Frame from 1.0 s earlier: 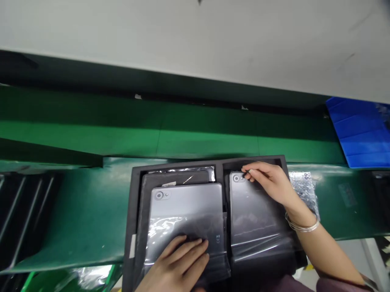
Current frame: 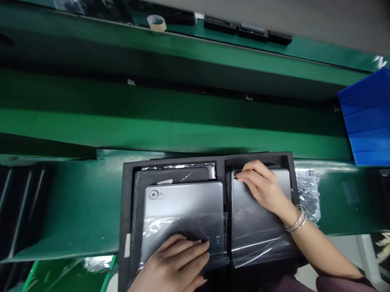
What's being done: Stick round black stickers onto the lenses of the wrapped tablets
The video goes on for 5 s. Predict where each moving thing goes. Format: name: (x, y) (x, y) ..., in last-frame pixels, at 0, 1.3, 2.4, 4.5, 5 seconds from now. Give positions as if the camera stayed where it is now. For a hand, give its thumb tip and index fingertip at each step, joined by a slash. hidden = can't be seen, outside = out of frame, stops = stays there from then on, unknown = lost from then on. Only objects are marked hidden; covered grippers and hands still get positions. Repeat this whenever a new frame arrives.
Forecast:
clear sheets of round black stickers: (307, 193) (307, 193) (307, 193) (280, 189) (328, 220)
left hand: (202, 279)/(214, 263) outside/(208, 276) (150, 278)/(164, 263) unknown
right hand: (244, 177)/(236, 181) (212, 189)/(212, 194) (149, 198)/(154, 204) (277, 207)/(283, 201) (326, 230)/(325, 231)

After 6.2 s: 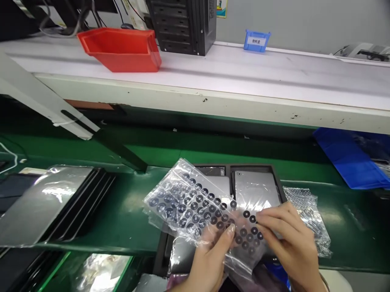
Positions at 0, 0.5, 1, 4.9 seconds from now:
clear sheets of round black stickers: (201, 215) (177, 229) (176, 250) (168, 206)
round black sticker: (253, 219) (244, 218) (239, 220) (239, 172)
left hand: (233, 228)/(236, 219) (229, 230)/(234, 222) (229, 231)/(233, 226) (213, 208)/(212, 204)
right hand: (261, 225)/(255, 222) (247, 224)/(244, 224) (241, 229)/(240, 229) (247, 179)/(238, 175)

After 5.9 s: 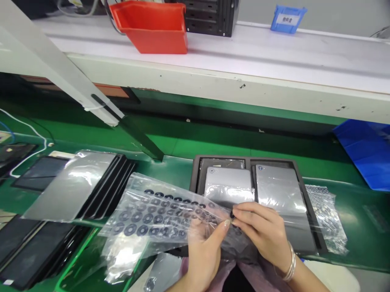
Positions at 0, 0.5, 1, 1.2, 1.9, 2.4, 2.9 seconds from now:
clear sheets of round black stickers: (168, 219) (158, 210) (154, 206) (140, 206) (135, 206) (142, 200) (140, 197)
round black sticker: (232, 214) (224, 200) (214, 180) (209, 169) (206, 168) (208, 169) (210, 169)
left hand: (229, 220)/(222, 215) (218, 211)/(215, 209) (206, 201)/(203, 201) (196, 198)/(195, 199) (192, 196)/(193, 198) (193, 193)/(192, 194) (188, 195)/(186, 192)
right hand: (237, 219)/(231, 216) (227, 209)/(221, 205) (222, 187)/(216, 188) (216, 173)/(213, 177) (213, 171)/(211, 174) (218, 174)/(212, 173) (225, 176)/(211, 172)

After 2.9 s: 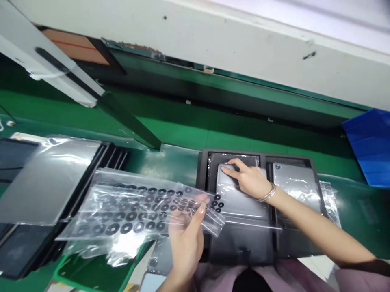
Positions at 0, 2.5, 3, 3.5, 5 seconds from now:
small clear sticker backing sheet: hidden (307, 226) (315, 244) (323, 238) hidden
camera cover sticker with ring cutout: hidden hidden (310, 240) (284, 163) (279, 162)
left hand: (204, 204)/(199, 199) (326, 236)/(293, 208) (307, 220)/(285, 204) (305, 235)/(316, 244) (274, 175)/(274, 178)
right hand: (240, 175)/(222, 168) (339, 266)/(326, 258) (346, 245)/(325, 239) (291, 168)/(286, 167) (289, 168)/(281, 167)

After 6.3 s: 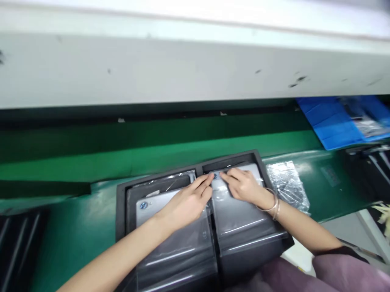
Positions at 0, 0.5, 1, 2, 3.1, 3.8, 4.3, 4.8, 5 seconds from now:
small clear sticker backing sheet: hidden hidden hidden (298, 176) (360, 167) (337, 202) (322, 245) outside outside
left hand: (197, 195)/(206, 195) (200, 189)/(209, 185) (212, 190)/(220, 185) (291, 174)/(278, 173) (358, 188)/(342, 174) outside (307, 289)/(307, 251) outside outside
right hand: (226, 179)/(218, 176) (224, 177)/(217, 172) (235, 180)/(219, 174) (318, 200)/(318, 199) (368, 176)/(350, 174) (332, 190)/(329, 189) (323, 256)/(312, 258) outside outside

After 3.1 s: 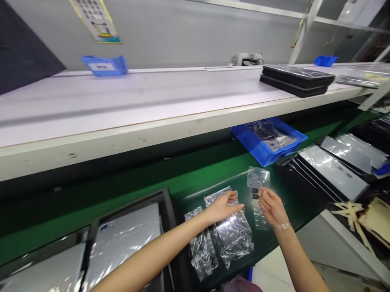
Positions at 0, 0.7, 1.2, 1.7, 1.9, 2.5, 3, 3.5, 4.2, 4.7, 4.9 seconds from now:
small clear sticker backing sheet: (258, 185) (213, 233) outside outside outside outside outside outside outside stops
left hand: (243, 210)/(239, 197) outside outside outside outside outside outside outside outside outside outside
right hand: (260, 193)/(257, 193) (205, 220)/(210, 220) outside outside unknown

